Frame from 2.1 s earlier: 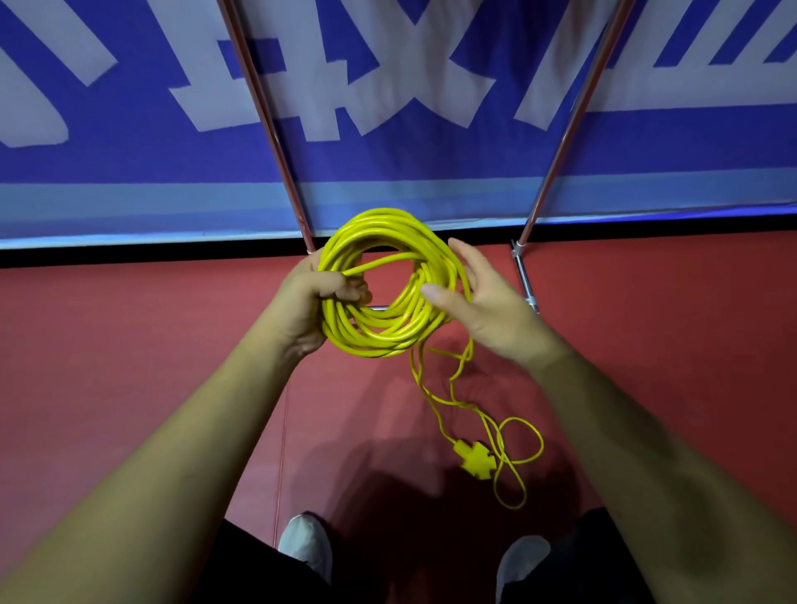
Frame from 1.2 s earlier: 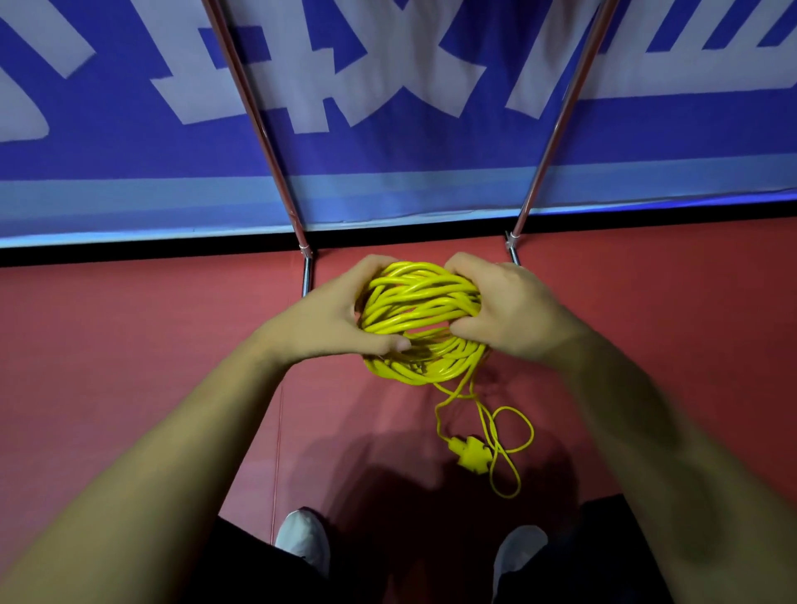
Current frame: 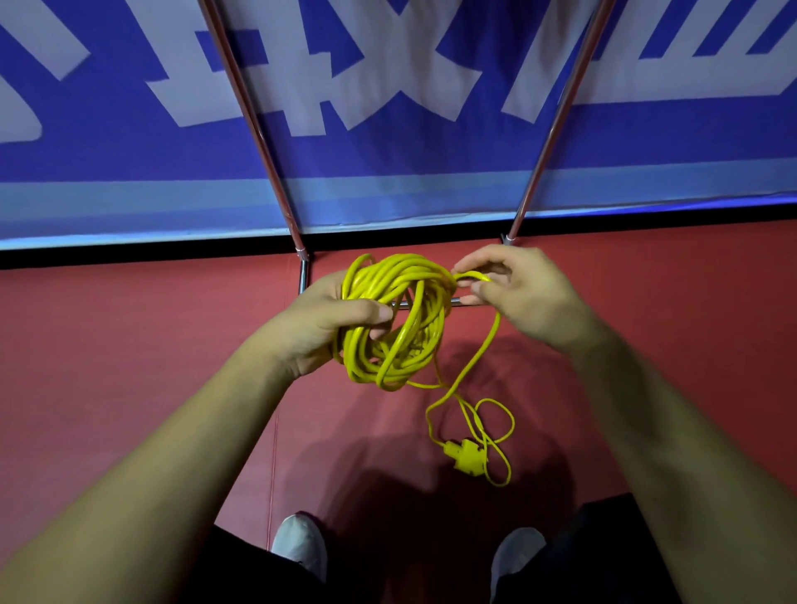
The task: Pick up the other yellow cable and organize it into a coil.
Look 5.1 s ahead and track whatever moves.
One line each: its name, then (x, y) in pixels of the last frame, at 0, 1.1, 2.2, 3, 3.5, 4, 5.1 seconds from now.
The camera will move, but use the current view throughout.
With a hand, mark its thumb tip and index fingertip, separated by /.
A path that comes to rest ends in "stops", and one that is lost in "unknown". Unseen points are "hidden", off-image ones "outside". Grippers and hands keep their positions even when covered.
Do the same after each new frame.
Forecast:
yellow extension cable: (396, 321) (383, 305) (357, 293) (330, 284) (341, 308) (364, 324) (313, 299)
left hand: (392, 319)/(385, 316) (355, 272)/(375, 275) (340, 292)/(328, 277) (316, 258)/(314, 258) (336, 273)/(341, 277) (393, 287)/(385, 294) (330, 270)/(326, 276)
right hand: (474, 289)/(457, 272) (459, 280)/(448, 290) (459, 344)/(437, 347) (507, 345)/(496, 354) (461, 350)/(446, 347) (461, 316)/(450, 338) (514, 307)/(511, 315)

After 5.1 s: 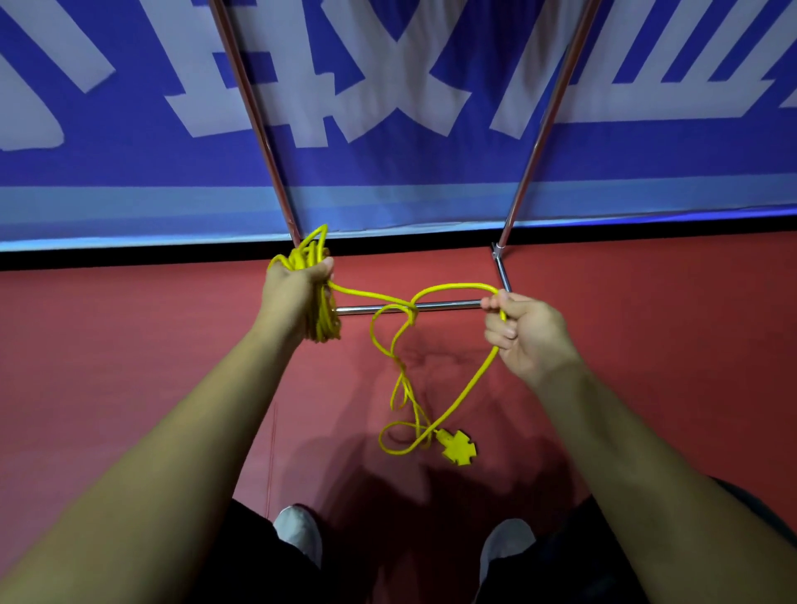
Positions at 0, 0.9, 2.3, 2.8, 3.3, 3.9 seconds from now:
yellow extension cable: (316, 289) (372, 303) (401, 294) (413, 390) (376, 288) (398, 296)
left hand: (332, 264)/(328, 270) (392, 281)/(384, 296) (368, 273)/(365, 275) (404, 389)/(405, 360) (354, 279)/(342, 254) (377, 287)/(373, 270)
right hand: (496, 299)/(493, 305) (387, 347)/(383, 352) (421, 303)/(415, 301) (427, 367)/(420, 351) (447, 301)/(453, 300) (422, 307)/(427, 303)

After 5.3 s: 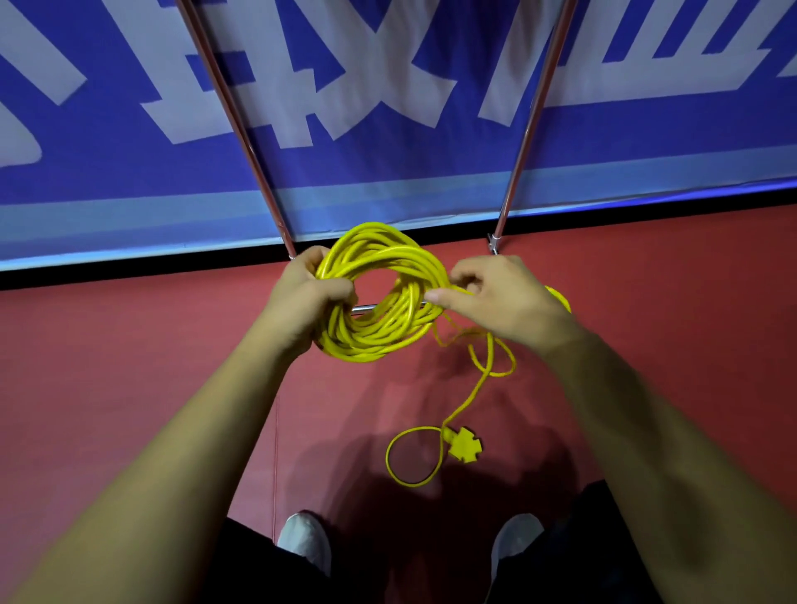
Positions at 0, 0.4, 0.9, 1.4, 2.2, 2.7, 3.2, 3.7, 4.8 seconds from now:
yellow extension cable: (381, 294) (348, 291) (334, 285) (338, 276) (362, 298) (344, 323) (353, 279) (400, 281) (386, 294)
left hand: (353, 303)/(348, 276) (320, 292)/(310, 281) (306, 287)/(304, 284) (308, 277)/(307, 273) (331, 302)/(325, 283) (326, 328)/(327, 312) (325, 287)/(324, 268) (373, 316)/(384, 290) (354, 285)/(335, 245)
right hand: (427, 291)/(451, 293) (491, 321)/(482, 321) (477, 301)/(464, 297) (497, 280)/(483, 285) (430, 322)/(415, 297) (469, 257)/(460, 263) (415, 270)/(406, 288) (432, 281)/(432, 265) (426, 290)/(429, 257)

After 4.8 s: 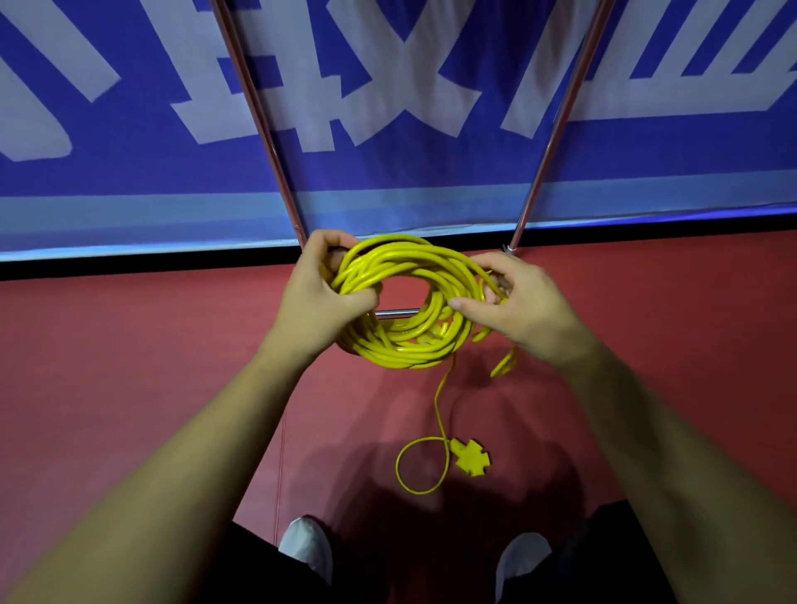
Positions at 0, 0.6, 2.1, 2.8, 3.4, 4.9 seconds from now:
yellow extension cable: (408, 303) (419, 306) (379, 298) (378, 300) (389, 318) (395, 287)
left hand: (377, 292)/(360, 251) (380, 290)/(359, 253) (354, 274)/(337, 256) (356, 287)/(353, 273) (369, 300)/(365, 285) (367, 276)/(363, 249)
right hand: (449, 300)/(453, 267) (444, 310)/(449, 299) (509, 322)/(497, 321) (492, 310)/(467, 299) (432, 320)/(429, 259) (428, 313)/(440, 278)

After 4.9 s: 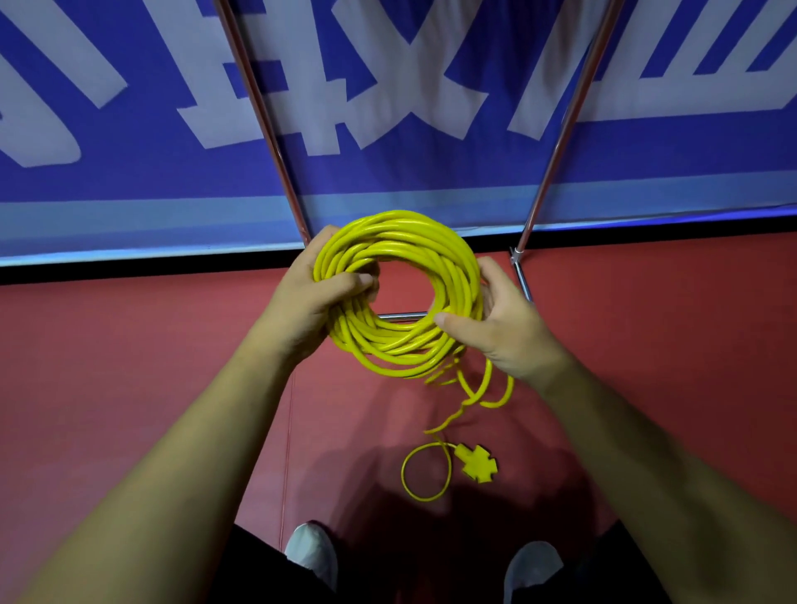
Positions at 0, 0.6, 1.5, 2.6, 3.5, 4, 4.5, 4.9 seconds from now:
yellow extension cable: (401, 294) (434, 384) (395, 328) (371, 321) (393, 315) (415, 298) (433, 354) (429, 366)
left hand: (372, 283)/(368, 255) (439, 381)/(453, 331) (387, 321)/(394, 276) (354, 298)/(350, 275) (372, 304)/(379, 256) (389, 296)/(387, 241) (418, 343)/(433, 266) (415, 356)/(437, 276)
right hand: (434, 320)/(446, 284) (450, 375)/(439, 334) (487, 295)/(480, 269) (531, 327)/(508, 313) (471, 278)/(471, 299) (445, 302)/(446, 262) (443, 347)/(431, 297) (431, 354)/(418, 306)

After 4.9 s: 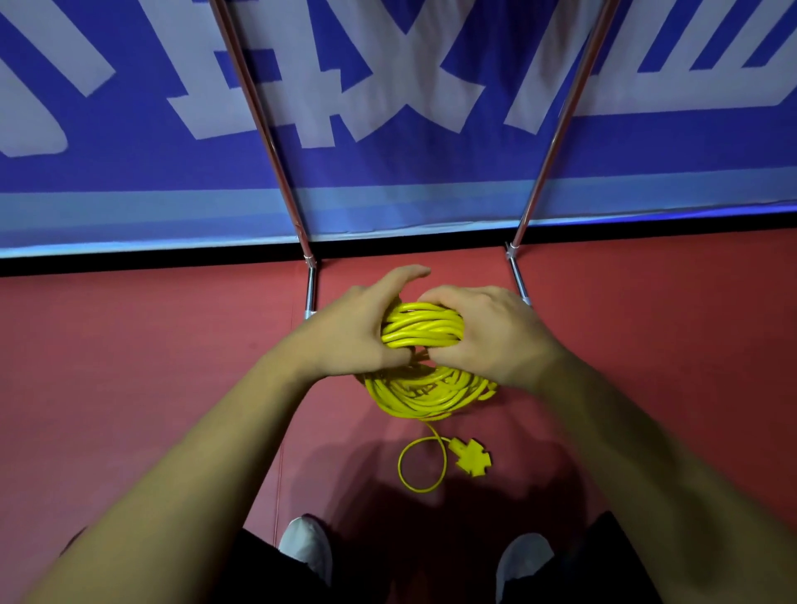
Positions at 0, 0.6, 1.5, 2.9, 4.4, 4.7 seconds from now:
yellow extension cable: (423, 361) (400, 319) (429, 348) (371, 324) (355, 276) (358, 279)
left hand: (410, 351)/(432, 270) (374, 293)/(367, 241) (416, 358)/(429, 269) (370, 308)/(376, 276) (336, 243)/(339, 229) (342, 232)/(337, 227)
right hand: (426, 349)/(413, 301) (461, 329)/(451, 314) (445, 337)/(438, 309) (507, 317)/(501, 314) (433, 339)/(426, 338) (437, 346)/(427, 348)

